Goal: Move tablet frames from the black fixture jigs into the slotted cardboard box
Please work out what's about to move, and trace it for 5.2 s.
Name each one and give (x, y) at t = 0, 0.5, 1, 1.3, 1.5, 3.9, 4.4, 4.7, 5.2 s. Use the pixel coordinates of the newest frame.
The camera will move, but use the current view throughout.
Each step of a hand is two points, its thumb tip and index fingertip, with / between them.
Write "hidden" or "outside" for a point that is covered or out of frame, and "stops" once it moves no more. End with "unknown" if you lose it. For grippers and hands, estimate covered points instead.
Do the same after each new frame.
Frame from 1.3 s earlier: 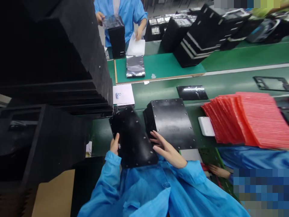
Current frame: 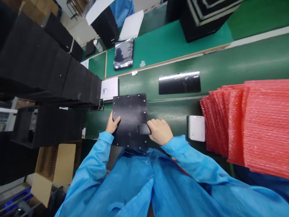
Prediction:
flat metal pry tool: (144, 129) (152, 122) (158, 117) (164, 124) (164, 124) (164, 124) (164, 124) (164, 124) hidden
black fixture jig: (130, 121) (133, 122) (129, 123) (132, 123) (135, 124) (148, 117) (148, 117) (141, 123) (140, 130)
glossy black tablet screen: (179, 83) (179, 83) (179, 83) (179, 83) (179, 83) (125, 126) (125, 122) (127, 122) (128, 127)
left hand: (120, 116)/(116, 109) (129, 123)/(120, 111) (111, 135)/(109, 113) (118, 123)/(116, 113) (121, 120)/(117, 114) unknown
right hand: (152, 130)/(150, 127) (154, 124)/(151, 120) (154, 119)/(157, 113) (140, 137)/(138, 127) (144, 131)/(141, 122) (137, 102)/(134, 105) (139, 115)/(142, 108) (143, 143)/(150, 132) (140, 96)/(141, 95)

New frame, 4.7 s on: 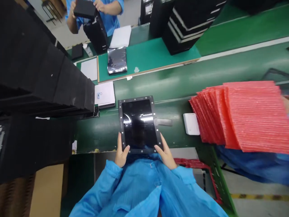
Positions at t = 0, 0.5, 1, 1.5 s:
black fixture jig: (140, 125) (139, 132) (138, 126) (153, 122)
glossy black tablet screen: (140, 124) (139, 131) (139, 126) (145, 122)
left hand: (128, 145)/(120, 133) (122, 100)/(123, 99) (139, 156)/(140, 151) (137, 155)/(141, 146)
right hand: (156, 145)/(158, 132) (146, 97)/(145, 96) (143, 101)/(141, 96) (138, 106)/(133, 106)

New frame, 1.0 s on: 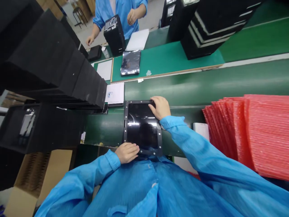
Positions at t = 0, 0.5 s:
black fixture jig: (143, 128) (159, 127)
right hand: (149, 104)/(148, 100) (144, 109)/(140, 108)

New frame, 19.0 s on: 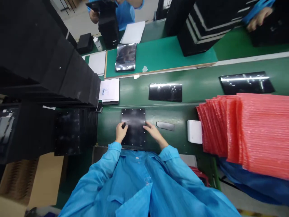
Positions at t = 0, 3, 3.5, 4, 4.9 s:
glossy black tablet screen: (165, 92) hidden (139, 129) (136, 128) (136, 126)
left hand: (127, 125)/(126, 123) outside (113, 149)/(114, 144) (121, 146)/(122, 138) (129, 113)/(126, 108)

